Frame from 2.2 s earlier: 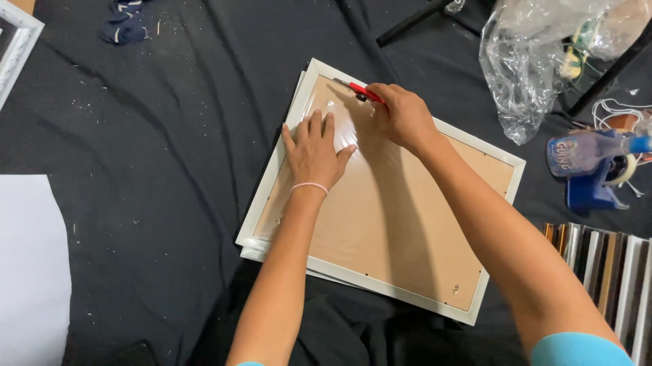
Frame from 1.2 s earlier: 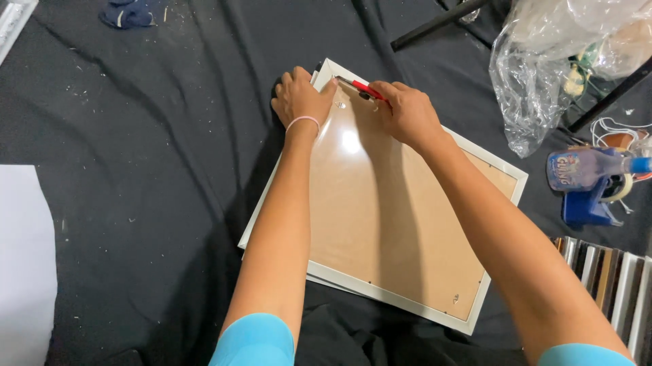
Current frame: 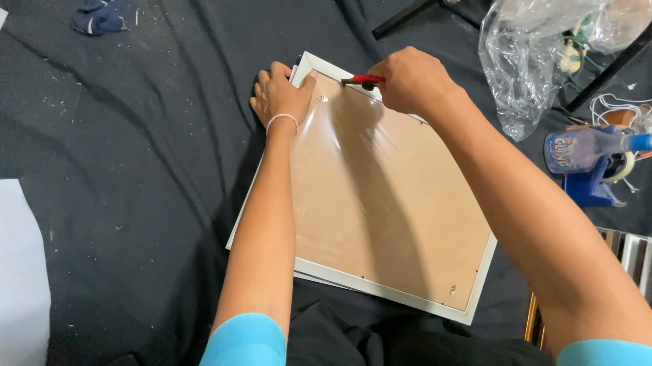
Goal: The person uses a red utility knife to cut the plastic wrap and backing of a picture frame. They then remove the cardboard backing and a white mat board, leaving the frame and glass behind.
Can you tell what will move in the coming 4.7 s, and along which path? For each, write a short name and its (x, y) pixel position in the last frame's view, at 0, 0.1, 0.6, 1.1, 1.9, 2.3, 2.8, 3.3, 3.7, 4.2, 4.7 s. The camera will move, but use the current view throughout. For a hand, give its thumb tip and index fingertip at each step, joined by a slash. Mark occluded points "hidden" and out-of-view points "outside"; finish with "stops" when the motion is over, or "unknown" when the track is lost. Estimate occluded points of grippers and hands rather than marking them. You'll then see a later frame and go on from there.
red utility knife: (367, 80) (367, 81) (382, 92) (430, 112) (451, 129) (453, 132) (479, 141) (508, 154) (511, 157) (516, 156) (520, 161)
left hand: (313, 73)/(290, 78) (312, 73)/(291, 78) (314, 74)/(293, 79) (313, 75)/(291, 79) (365, 93)/(357, 63) (431, 158)/(416, 119) (430, 158)/(416, 118) (433, 158)/(417, 118) (430, 158)/(416, 115) (490, 191)/(485, 141) (489, 190)/(480, 142)
right hand: (394, 79)/(390, 95) (393, 80)/(388, 96) (407, 97)/(385, 91) (455, 113)/(435, 109) (471, 138)/(459, 124) (475, 141)/(462, 127) (501, 149)/(485, 137) (529, 162)/(514, 150) (530, 166)/(515, 152) (542, 162)/(519, 153) (547, 169)/(526, 156)

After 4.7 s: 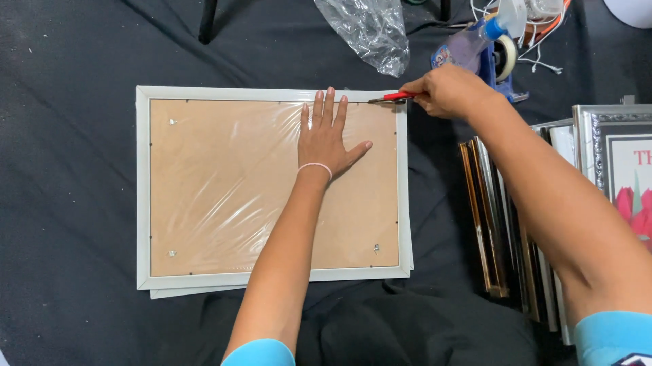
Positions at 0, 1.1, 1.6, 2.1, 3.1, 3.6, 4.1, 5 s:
red utility knife: (397, 98) (412, 133) (374, 189) (400, 214) (345, 200) (475, 154) (359, 208) (427, 238)
white picture frame with cardboard backing: (274, 185) (274, 185) (274, 185) (274, 185) (274, 185) (274, 185) (277, 170) (274, 176)
clear plastic wrap: (274, 184) (274, 184) (274, 184) (276, 187) (331, 197) (408, 178) (416, 185) (416, 185)
left hand: (371, 141)/(344, 96) (299, 155)/(258, 121) (239, 239)/(174, 238) (236, 241)/(167, 234) (355, 258)/(349, 236) (196, 214)/(160, 197) (153, 213)/(136, 224) (129, 221)/(139, 244)
right hand: (423, 95)/(404, 89) (415, 152)/(423, 140) (374, 213)/(397, 204) (397, 239)/(420, 234) (318, 227)/(329, 224) (476, 181)/(486, 174) (354, 230)/(356, 228) (403, 241)/(410, 248)

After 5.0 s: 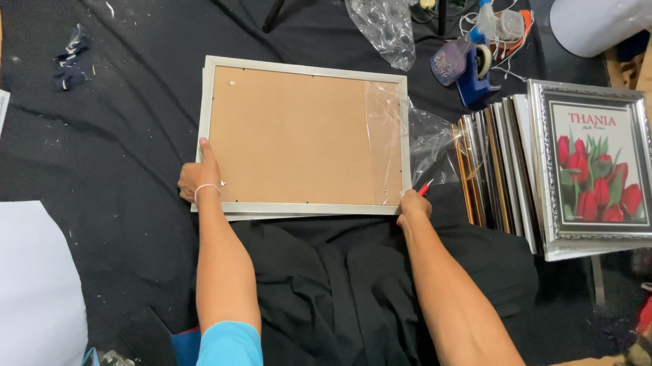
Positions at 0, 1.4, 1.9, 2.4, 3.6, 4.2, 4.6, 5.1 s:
red utility knife: (424, 189) (392, 111) (443, 84) (376, 129) (433, 114) (420, 114) (402, 131) (348, 136)
white picture frame with cardboard backing: (305, 136) (273, 130) stops
clear plastic wrap: (416, 142) (391, 114) (395, 111) (398, 113) (415, 111) (415, 108) (422, 107) (422, 107)
left hand: (206, 139)/(200, 169) (217, 135)/(180, 129) (220, 134)/(183, 128) (224, 134)/(188, 127) (225, 134)/(189, 126) (241, 133)/(211, 118) (366, 166)/(356, 152) (364, 165)/(367, 166)
right hand: (405, 189)/(410, 201) (389, 121)/(393, 121) (444, 98)/(457, 84) (367, 132)/(382, 127) (427, 124)/(436, 128) (419, 105)/(427, 122) (401, 116)/(399, 112) (345, 142)/(343, 126)

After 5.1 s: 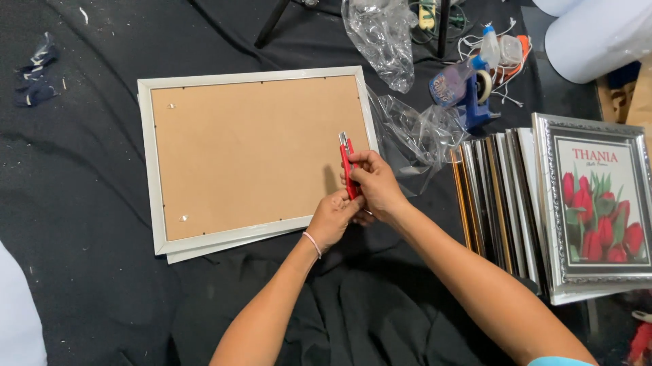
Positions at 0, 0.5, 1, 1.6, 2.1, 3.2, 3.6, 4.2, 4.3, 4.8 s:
red utility knife: (348, 168) (332, 100) (331, 91) (344, 72) (339, 73) (272, 97) (270, 94) (275, 74) (271, 77) (273, 80)
left hand: (365, 198)/(368, 198) (330, 186)/(312, 156) (331, 186)/(313, 156) (331, 186)/(312, 156) (330, 185)/(312, 154) (291, 176)/(271, 146) stops
right hand: (346, 176)/(344, 158) (330, 106)/(335, 92) (328, 94)/(335, 84) (340, 81)/(336, 69) (332, 79)/(333, 70) (270, 106)/(276, 93) (265, 102)/(273, 93) (272, 87)/(274, 75) stops

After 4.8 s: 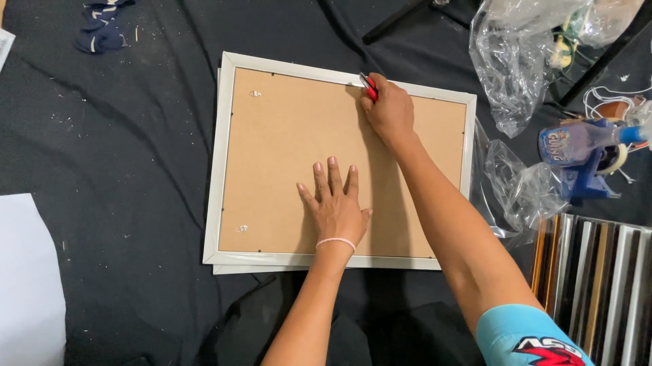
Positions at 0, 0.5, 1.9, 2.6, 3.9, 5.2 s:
red utility knife: (370, 87) (369, 84) (279, 103) (281, 73) (254, 118) (313, 170)
left hand: (368, 212)/(351, 168) (367, 210)/(351, 168) (297, 198)/(273, 166) (303, 193)/(273, 165) (250, 175)/(214, 162) (238, 110)/(219, 111)
right hand: (366, 95)/(372, 78) (366, 94)/(371, 80) (273, 93)/(281, 87) (280, 85)/(286, 63) (258, 131)/(255, 111) (312, 178)/(319, 160)

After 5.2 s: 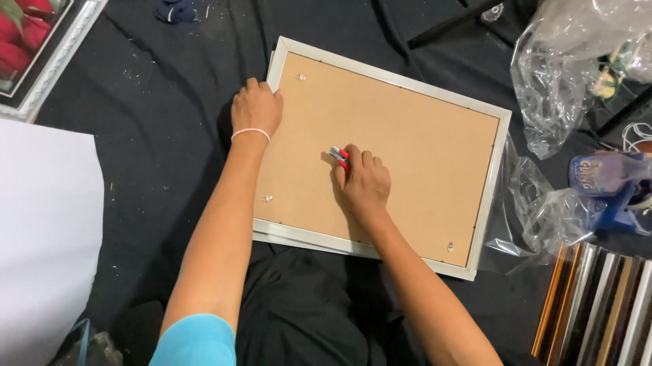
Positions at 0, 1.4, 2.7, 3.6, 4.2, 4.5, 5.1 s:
red utility knife: (341, 158) (310, 178) (272, 181) (269, 184) (328, 209) (313, 213) (302, 211)
left hand: (281, 94)/(264, 93) (268, 199)/(244, 174) (275, 203)/(247, 180) (273, 204)/(248, 182) (256, 174)/(247, 177) (254, 177)/(243, 180) (286, 240)/(278, 219)
right hand: (339, 166)/(349, 149) (314, 194)/(317, 174) (271, 194)/(271, 185) (270, 195)/(274, 187) (333, 212)/(333, 206) (309, 218)/(316, 210) (296, 222)/(297, 210)

